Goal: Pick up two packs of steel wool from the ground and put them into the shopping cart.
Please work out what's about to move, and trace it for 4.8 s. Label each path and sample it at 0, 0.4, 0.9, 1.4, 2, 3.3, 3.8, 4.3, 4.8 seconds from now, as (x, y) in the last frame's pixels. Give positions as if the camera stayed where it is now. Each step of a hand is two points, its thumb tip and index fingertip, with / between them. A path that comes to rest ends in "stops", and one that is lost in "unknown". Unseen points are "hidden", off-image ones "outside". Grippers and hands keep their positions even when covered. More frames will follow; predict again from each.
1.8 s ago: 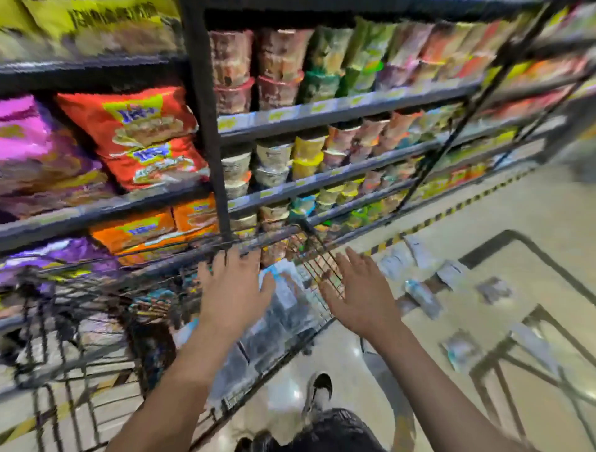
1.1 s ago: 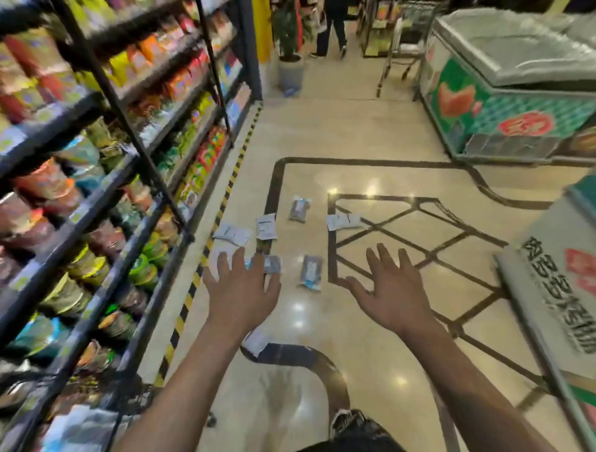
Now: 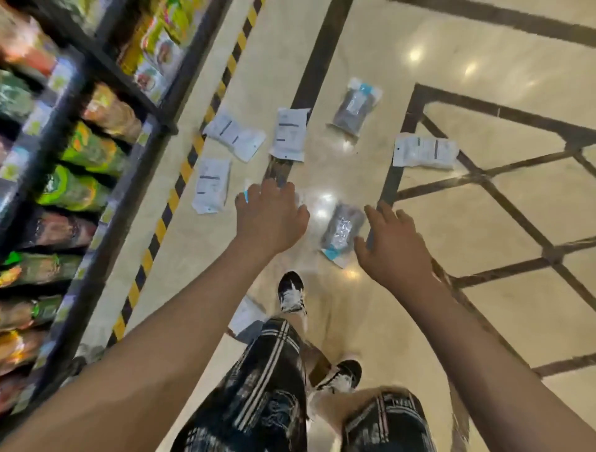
steel wool pack with blue label: (268, 196) (268, 196) (279, 217) (284, 228) (275, 259) hidden outside outside outside
steel wool pack with blue label: (341, 232) (341, 232) (348, 227) (343, 233) (360, 250) hidden outside outside outside
left hand: (300, 208)/(286, 193) (293, 229)/(286, 214) (297, 242)/(291, 236) (295, 237)/(285, 233) (286, 273)/(273, 260) unknown
right hand: (356, 242)/(367, 212) (352, 248)/(341, 230) (342, 230)/(354, 223) (341, 236)/(352, 240) (358, 258)/(383, 249) unknown

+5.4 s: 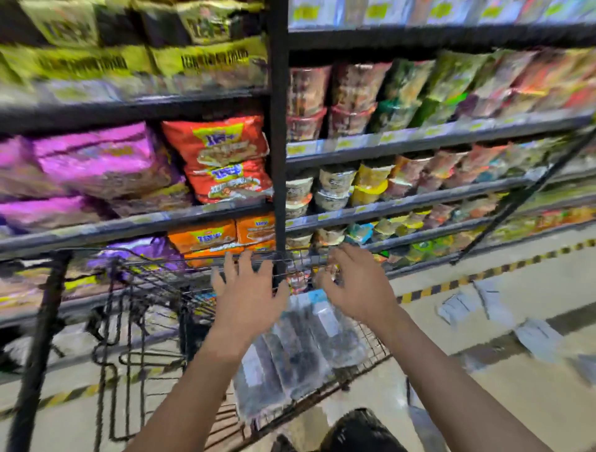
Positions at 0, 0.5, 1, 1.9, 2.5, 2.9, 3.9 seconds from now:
left hand: (283, 279)/(270, 265) (523, 342)/(485, 313) outside outside outside outside outside
right hand: (321, 272)/(334, 261) outside outside outside outside outside outside

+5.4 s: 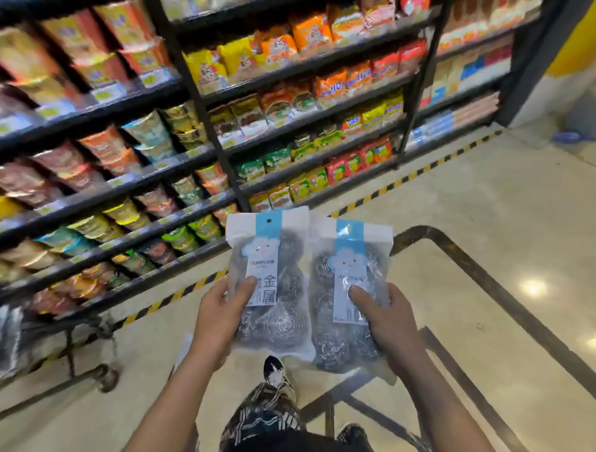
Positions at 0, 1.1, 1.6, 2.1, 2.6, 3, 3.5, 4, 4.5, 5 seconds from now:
steel wool pack with blue label: (269, 282) outside outside outside outside outside outside hidden hidden hidden
steel wool pack with blue label: (350, 294) outside outside outside outside outside outside outside hidden hidden
left hand: (253, 279)/(257, 283) outside outside outside outside outside outside outside outside outside
right hand: (351, 288)/(362, 288) outside outside outside outside outside outside outside outside outside

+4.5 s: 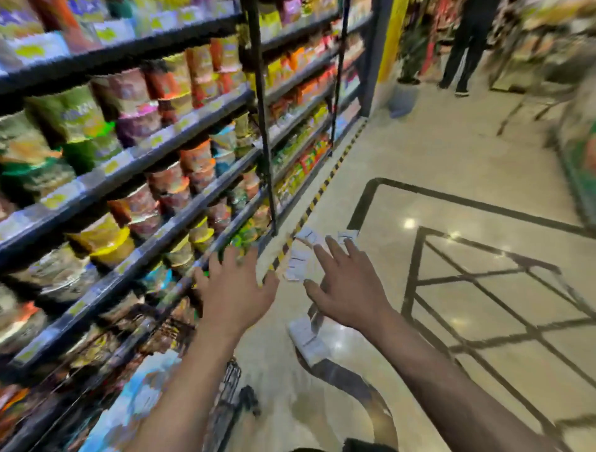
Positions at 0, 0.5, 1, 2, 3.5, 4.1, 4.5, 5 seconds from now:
steel wool pack with blue label: (310, 239) (310, 239) (310, 239) (310, 239) (326, 233) (327, 245) (328, 236) (336, 176)
steel wool pack with blue label: (347, 239) (347, 239) (347, 239) (347, 239) (347, 225) (350, 235) (354, 223) (365, 160)
left hand: (273, 269)/(254, 248) (358, 223)/(340, 214) (346, 172)/(334, 169) (344, 197)/(333, 196) (328, 229)/(328, 232) (330, 240)/(326, 242) (330, 231)/(328, 234) (339, 168)/(338, 170)
right hand: (307, 279)/(316, 247) (395, 228)/(400, 217) (406, 172)/(411, 169) (374, 199)/(375, 200) (350, 221)/(351, 224) (349, 237)/(351, 234) (353, 223)/(353, 223) (364, 158)/(364, 160)

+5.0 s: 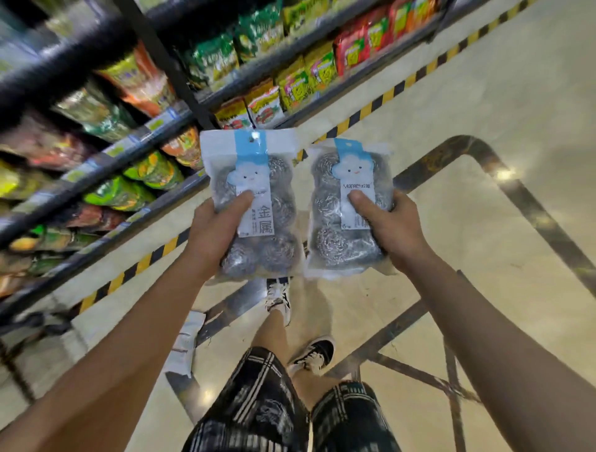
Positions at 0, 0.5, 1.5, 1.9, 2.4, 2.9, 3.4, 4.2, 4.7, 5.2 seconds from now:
steel wool pack with blue label: (251, 203) (478, 208) hidden hidden hidden hidden outside outside outside outside
steel wool pack with blue label: (349, 207) outside hidden hidden outside outside outside outside outside outside
left hand: (251, 196)/(253, 199) (516, 145)/(500, 153) unknown

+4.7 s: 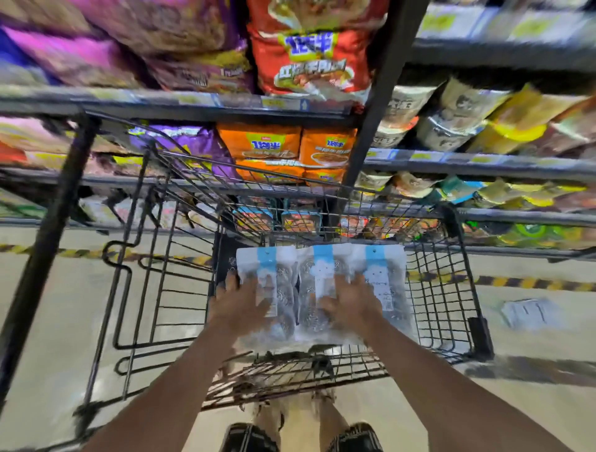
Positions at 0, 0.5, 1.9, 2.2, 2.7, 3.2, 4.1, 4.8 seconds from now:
steel wool pack with blue label: (267, 291) (246, 330) hidden hidden hidden hidden hidden hidden
steel wool pack with blue label: (323, 289) (340, 269) (340, 269) (340, 269) hidden hidden hidden hidden
steel wool pack with blue label: (451, 361) (451, 361) (451, 361) (451, 361) (451, 361) (451, 361) (475, 350) (469, 346)
steel wool pack with blue label: (531, 314) (531, 314) (531, 314) (531, 314) (531, 314) (531, 314) (524, 352) (504, 360)
left hand: (272, 301)/(256, 275) (247, 307)/(237, 283) outside outside outside (513, 366)/(500, 344) (479, 352)/(470, 334) (479, 349)/(471, 345)
right hand: (319, 300)/(333, 277) (427, 347)/(457, 315) outside outside outside (565, 376)/(566, 372) (518, 372)/(533, 356) (532, 363)/(540, 355)

